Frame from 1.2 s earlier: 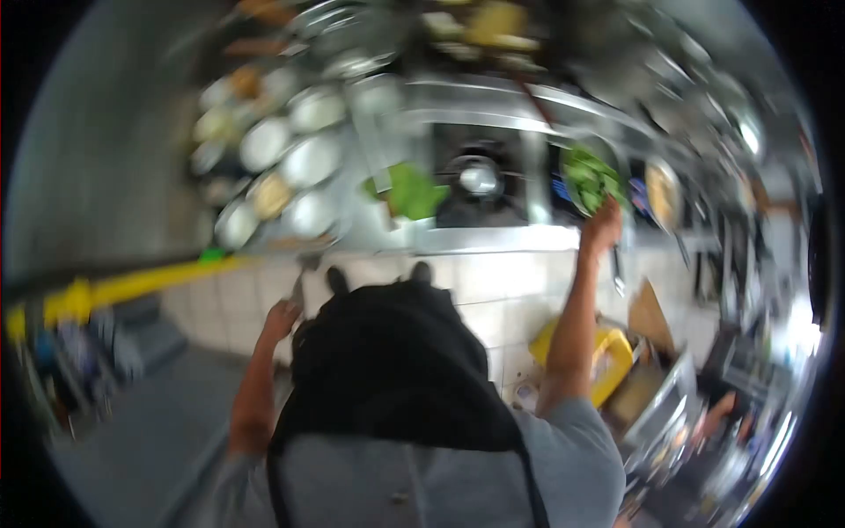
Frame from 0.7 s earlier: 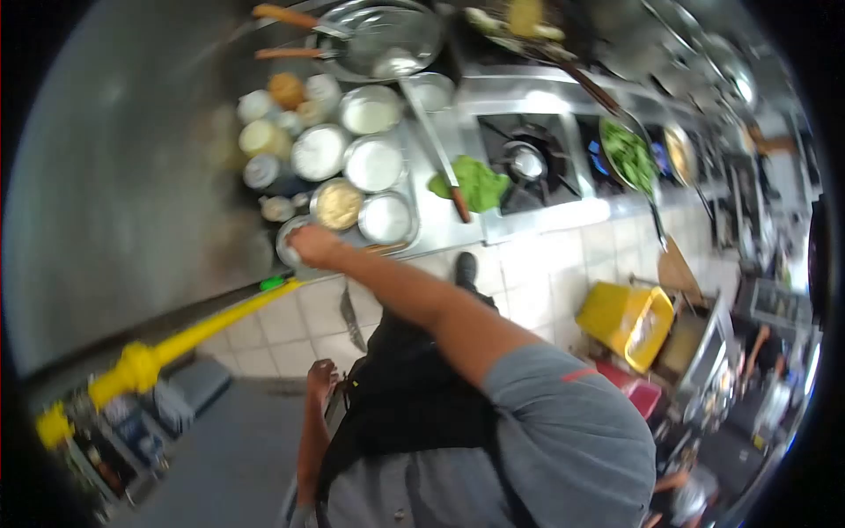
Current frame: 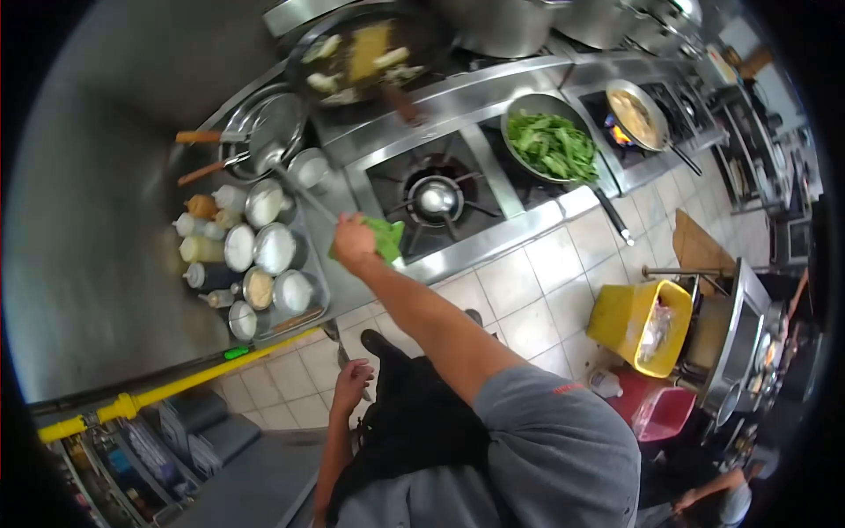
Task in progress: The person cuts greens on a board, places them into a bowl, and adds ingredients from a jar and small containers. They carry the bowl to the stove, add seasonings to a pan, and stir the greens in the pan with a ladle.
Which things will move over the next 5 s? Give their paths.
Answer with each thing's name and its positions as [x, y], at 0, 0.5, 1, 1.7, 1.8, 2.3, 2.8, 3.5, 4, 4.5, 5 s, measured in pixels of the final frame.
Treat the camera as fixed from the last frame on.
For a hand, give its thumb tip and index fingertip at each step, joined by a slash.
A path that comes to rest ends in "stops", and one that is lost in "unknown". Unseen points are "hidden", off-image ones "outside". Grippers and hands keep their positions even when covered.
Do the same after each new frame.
long metal ladle with wooden grip: [304, 193] [662, 172] [619, 174] [641, 172] [642, 167] outside outside outside [654, 125] [637, 110] [588, 175]
frying pan of leafy greens: [549, 140] [549, 140] [554, 134] [552, 131] [552, 131] [552, 131] [552, 131] [552, 131] [587, 133] [637, 137] [584, 135]
left hand: [369, 369]/[368, 363] [537, 299]/[533, 290] [617, 206]/[615, 210] [586, 207]/[578, 216] [578, 208]/[571, 216] [497, 289]/[494, 293] [479, 384]/[478, 389] [532, 280]/[527, 283] [607, 196]/[607, 207] [595, 242]/[588, 247] [592, 200]/[596, 214]
right hand: [340, 238]/[345, 227] [685, 277]/[681, 246] [655, 212]/[647, 193] [675, 201]/[661, 208] [673, 202]/[660, 206] [669, 27]/[662, 26] outside [667, 2]/[663, 5] [690, 167]/[674, 147] [675, 182]/[670, 158] [619, 226]/[614, 201]

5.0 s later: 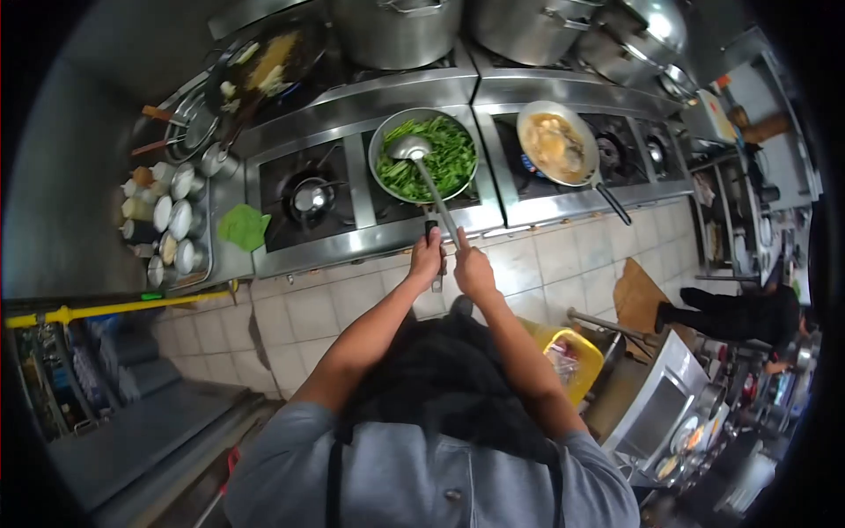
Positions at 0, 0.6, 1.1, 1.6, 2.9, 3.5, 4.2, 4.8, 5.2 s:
left hand: [432, 227]/[438, 241] [517, 190]/[505, 174] [674, 206]/[676, 184] [718, 191]/[713, 183] [719, 154]/[715, 156] [721, 162]/[716, 161] [754, 185]/[754, 185] [758, 200]/[759, 198] [742, 195]/[738, 187]
right hand: [461, 260]/[464, 231] [573, 291]/[573, 279] [688, 209]/[685, 203] [673, 298]/[672, 298] [696, 144]/[694, 143] [702, 138]/[700, 136] [759, 210]/[757, 210] [758, 230]/[756, 227] [730, 205]/[727, 205]

